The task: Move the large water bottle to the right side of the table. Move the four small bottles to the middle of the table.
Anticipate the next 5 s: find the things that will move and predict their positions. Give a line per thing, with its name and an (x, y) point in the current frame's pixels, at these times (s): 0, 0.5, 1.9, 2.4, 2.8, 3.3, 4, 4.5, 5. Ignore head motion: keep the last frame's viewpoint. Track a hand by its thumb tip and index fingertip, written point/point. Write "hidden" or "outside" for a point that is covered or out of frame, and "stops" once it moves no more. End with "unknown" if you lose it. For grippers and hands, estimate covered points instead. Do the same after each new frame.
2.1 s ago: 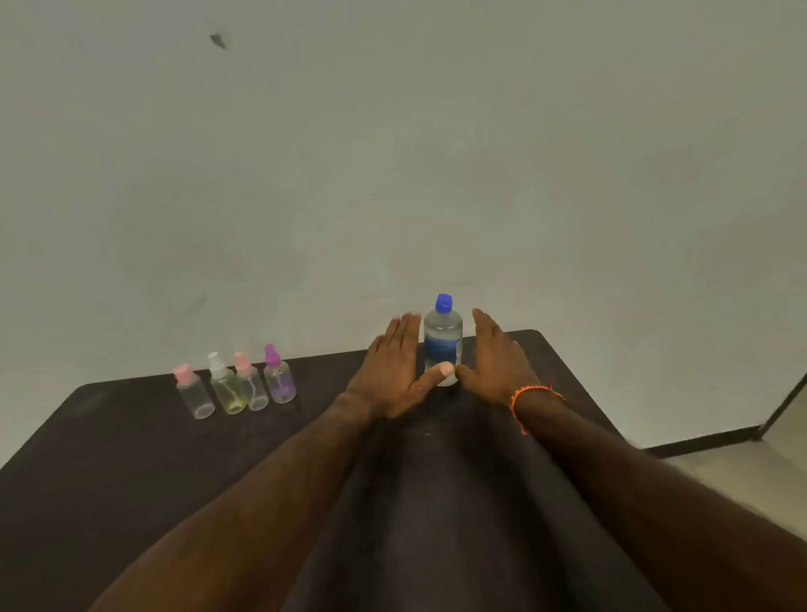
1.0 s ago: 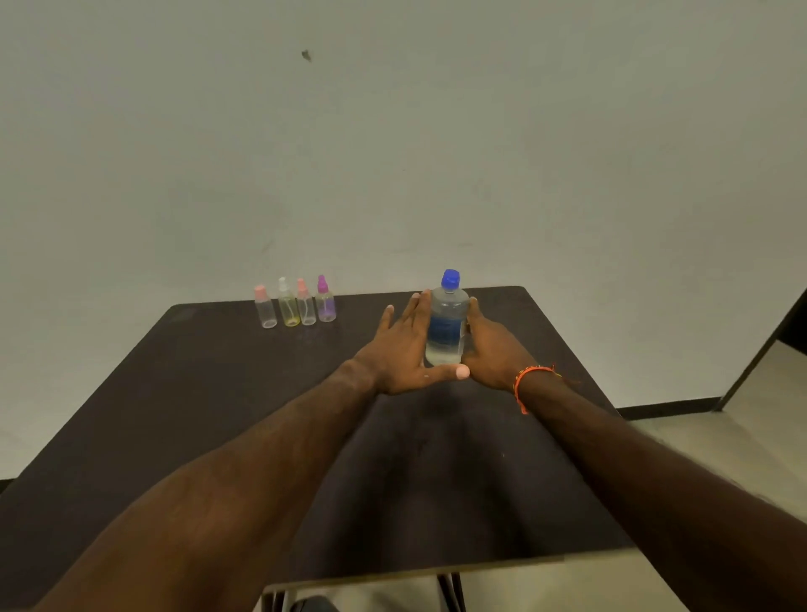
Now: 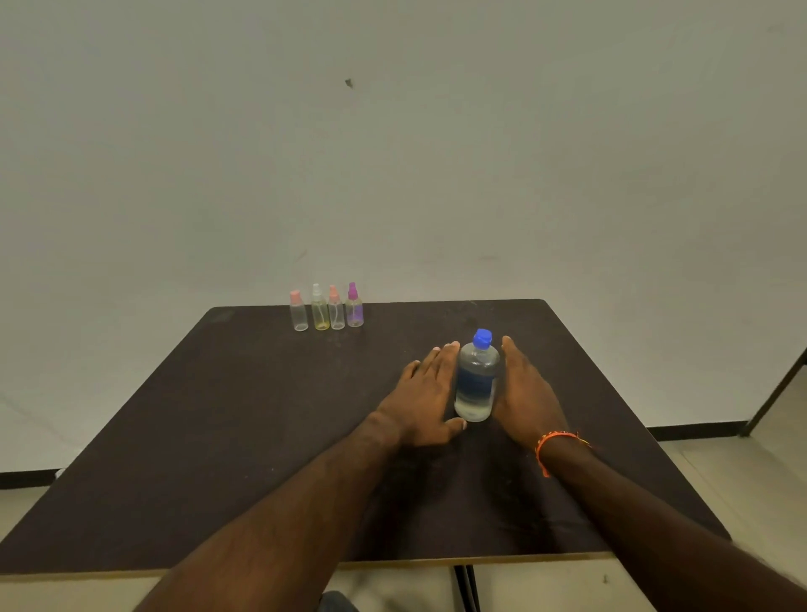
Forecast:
small purple bottle: (354, 313) (354, 313) (354, 313) (354, 313) (350, 310) (347, 320) (353, 348) (347, 397) (348, 397)
purple spray top with tube: (352, 290) (352, 290) (352, 290) (352, 290) (347, 290) (344, 298) (351, 323) (345, 369) (348, 368)
small clear spray bottle: (337, 315) (337, 315) (337, 315) (337, 315) (337, 315) (331, 322) (335, 344) (325, 396) (320, 398)
pink spray top with tube: (334, 294) (334, 294) (334, 294) (334, 294) (334, 294) (328, 302) (332, 320) (321, 366) (317, 368)
small yellowish bottle: (320, 315) (320, 315) (320, 315) (320, 315) (320, 315) (318, 318) (320, 349) (306, 400) (297, 401)
white spray top with tube: (317, 293) (317, 293) (317, 293) (317, 293) (317, 293) (315, 296) (315, 324) (300, 370) (290, 372)
small clear bottle with flat pink cap: (298, 312) (298, 312) (298, 312) (298, 312) (301, 309) (302, 315) (301, 345) (282, 396) (274, 401)
left hand: (465, 419)/(454, 343) (409, 393)/(394, 323) (317, 321)/(280, 286) (313, 326)/(276, 288) (317, 322)/(305, 308) (319, 323)/(315, 314) (318, 357)/(316, 346) (302, 410)/(298, 398) (297, 409)/(284, 399)
right hand: (488, 386)/(507, 337) (445, 369)/(432, 313) (352, 325)/(371, 293) (345, 317)/(366, 285) (335, 319)/(348, 297) (336, 327)/(341, 306) (339, 349)/(340, 341) (329, 402)/(332, 387) (326, 405)/(339, 374)

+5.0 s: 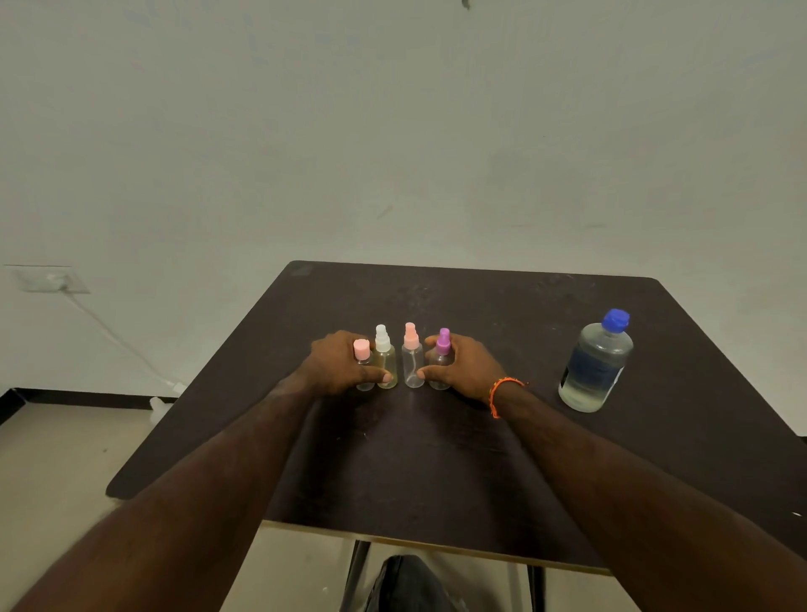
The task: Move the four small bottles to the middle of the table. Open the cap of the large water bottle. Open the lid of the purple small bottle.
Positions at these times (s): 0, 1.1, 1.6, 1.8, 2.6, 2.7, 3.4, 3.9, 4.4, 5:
blue bottle cap: (615, 321) (615, 321) (615, 321) (615, 316) (612, 318) (617, 315) (694, 406) (689, 412) stops
left hand: (387, 376)/(372, 364) (467, 330)/(433, 268) (612, 382)/(580, 324) (629, 371)/(589, 328) (627, 367)/(586, 329) (627, 367)/(589, 330) (632, 369)/(595, 330) (635, 376)/(580, 314) (496, 346)/(476, 278) (420, 368)/(413, 298)
right hand: (418, 376)/(429, 344) (548, 358)/(537, 313) (622, 326)/(630, 308) (607, 322)/(617, 320) (606, 329)/(594, 301) (613, 328)/(600, 302) (680, 416)/(687, 396) (688, 413)/(707, 374) (551, 385)/(549, 370) (442, 369)/(445, 321)

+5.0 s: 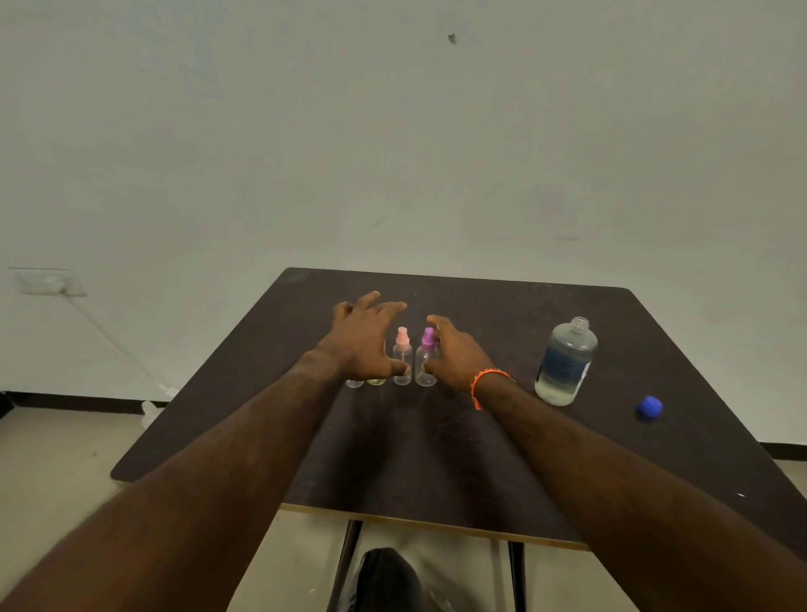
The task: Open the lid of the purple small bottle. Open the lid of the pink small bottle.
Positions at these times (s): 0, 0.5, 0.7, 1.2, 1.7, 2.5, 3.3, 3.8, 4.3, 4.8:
small purple bottle: (425, 366) (488, 405) (508, 419) (506, 417) (505, 412) (507, 412) (537, 411) (537, 411) (533, 408) (529, 408)
purple spray top with tube: (427, 337) (495, 373) (518, 386) (514, 385) (515, 384) (520, 382) (676, 445) (670, 451) (666, 445) (656, 440)
left hand: (407, 363)/(401, 300) (477, 409)/(471, 330) (510, 429)/(495, 377) (520, 423)/(503, 406) (517, 419)/(501, 396) (519, 419)/(504, 395) (558, 416)/(529, 395) (555, 426)/(521, 412) (546, 422)/(517, 410) (544, 425)/(513, 406)
right hand: (428, 366)/(431, 322) (486, 403)/(491, 371) (505, 417)/(513, 392) (510, 396)/(510, 396) (513, 397)/(501, 382) (508, 394)/(514, 388) (668, 444)/(673, 442) (649, 444)/(672, 431) (650, 440)/(669, 440) (630, 432)/(663, 433)

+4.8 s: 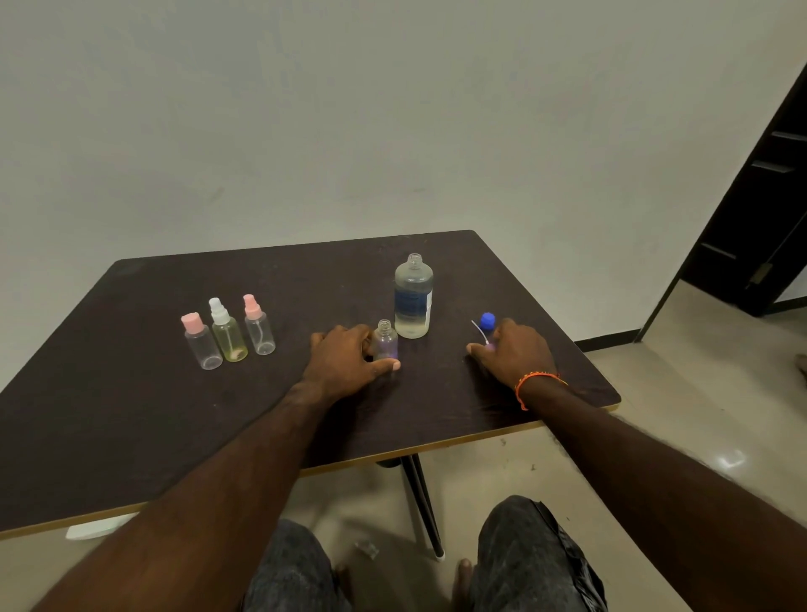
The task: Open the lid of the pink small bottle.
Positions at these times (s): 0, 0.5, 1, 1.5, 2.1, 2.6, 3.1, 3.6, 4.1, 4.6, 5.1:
small purple bottle: (385, 344) (381, 342) (328, 346) (254, 382) (155, 385) stops
purple spray top with tube: (489, 346) (480, 351) (470, 356) stops
small clear spray bottle: (260, 334) (260, 334) (260, 334) (260, 334) (260, 334) (264, 337) (334, 371) (349, 362) (356, 359) stops
pink spray top with tube: (252, 305) (252, 305) (252, 305) (252, 305) (252, 305) (255, 310) (329, 340) (333, 336) (355, 327) (352, 327) (345, 306)
left hand: (399, 356)/(372, 347) (391, 352)/(371, 342) (339, 359)/(315, 345) (269, 396)/(246, 371) (185, 397)/(149, 380) (129, 368)/(81, 338) (331, 387)/(302, 325) (347, 360)/(340, 346) (361, 358)/(354, 345) (359, 357)/(353, 345) (360, 351)/(352, 348)
right hand: (472, 345)/(496, 339) (463, 331)/(492, 324) (393, 351)/(402, 346) (398, 357)/(407, 355) (284, 348)/(291, 333) (258, 338)/(262, 304) (323, 370)/(332, 341) (329, 344)/(332, 347) (347, 337)/(349, 326) (352, 339)/(348, 323) (349, 301)/(346, 307)

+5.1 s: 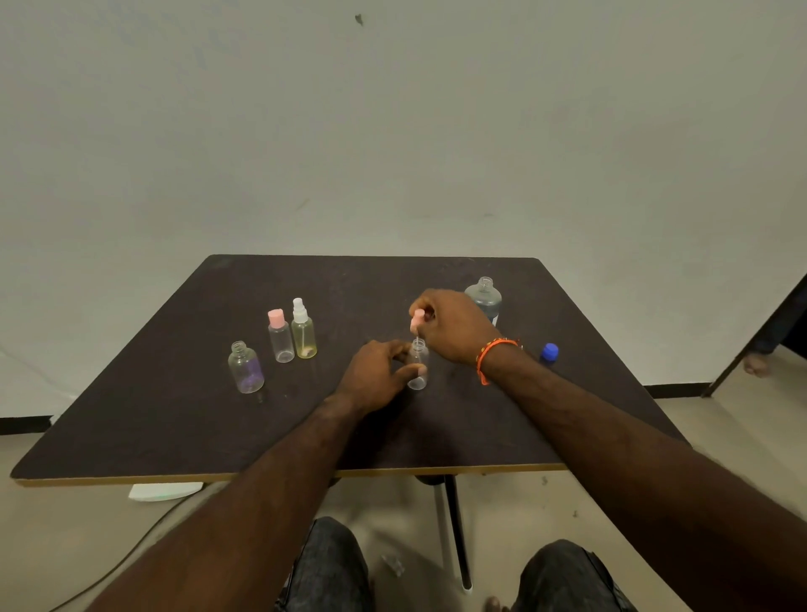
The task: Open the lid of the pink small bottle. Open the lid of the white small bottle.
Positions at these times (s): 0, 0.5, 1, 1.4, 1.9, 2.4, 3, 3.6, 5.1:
small clear spray bottle: (417, 366) (429, 366) (426, 367) (423, 370) (339, 383) (304, 383) stops
pink spray top with tube: (417, 319) (544, 315) (558, 388) stops
small yellowish bottle: (304, 338) (304, 338) (304, 338) (304, 338) (304, 338) (304, 338) (304, 338) (331, 338) (421, 374)
white spray top with tube: (299, 309) (299, 309) (299, 309) (299, 309) (299, 309) (299, 309) (299, 309) (325, 310) (424, 344)
left hand: (424, 364)/(415, 360) (438, 367)/(424, 355) (436, 366)/(421, 354) (434, 367)/(416, 362) (348, 375)/(321, 378) (317, 377)/(293, 369) (296, 324)/(262, 280) (311, 298)/(290, 274) (426, 380)/(416, 365)
right hand: (422, 315)/(417, 320) (540, 322)/(546, 322) (554, 386)/(561, 383) (546, 386)/(566, 371) (380, 389)/(374, 360) (346, 384)/(341, 354) (321, 340)/(326, 301) (331, 337)/(332, 308) (427, 350)/(414, 334)

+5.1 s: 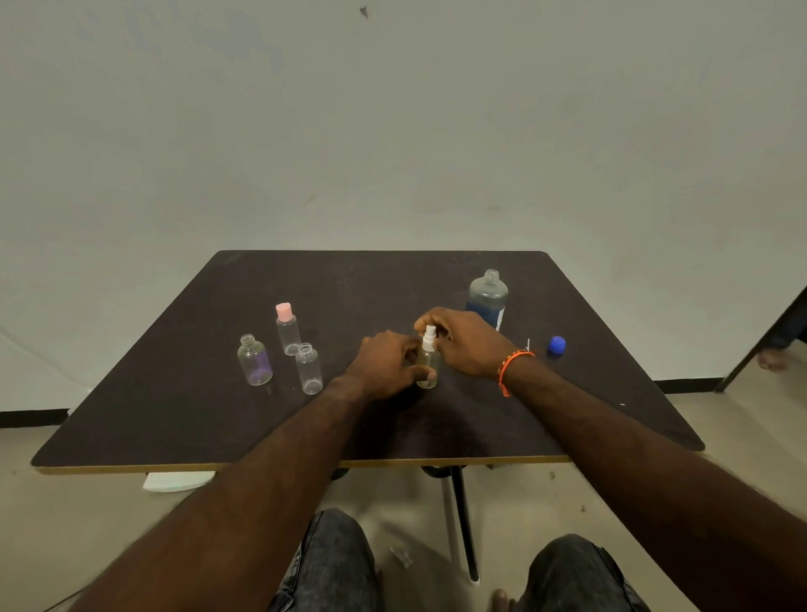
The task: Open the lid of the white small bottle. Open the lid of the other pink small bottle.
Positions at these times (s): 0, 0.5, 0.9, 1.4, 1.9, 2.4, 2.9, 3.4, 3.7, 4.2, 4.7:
small yellowish bottle: (427, 367) (427, 365) (429, 364) (428, 363) (428, 364) (428, 363) (376, 352) (358, 347) (347, 331) (341, 326) (340, 327)
white spray top with tube: (430, 337) (429, 334) (444, 278) (515, 381) (519, 371) stops
left hand: (433, 373)/(422, 359) (432, 373)/(421, 357) (432, 375)/(419, 365) (433, 371)/(421, 356) (434, 370)/(422, 352) (433, 368)/(420, 346) (384, 354)/(374, 326) (361, 348)/(351, 321) (349, 329)/(333, 313) (348, 326)/(328, 302) (297, 328)/(301, 311)
right hand: (433, 343)/(420, 327) (427, 344)/(417, 326) (443, 282)/(439, 287) (510, 375)/(523, 374) (504, 368)/(529, 350) (499, 363)/(521, 352) (411, 367)/(420, 358) (399, 365)/(407, 352) (397, 356)/(405, 344) (384, 346)/(392, 336) (393, 344)/(397, 337)

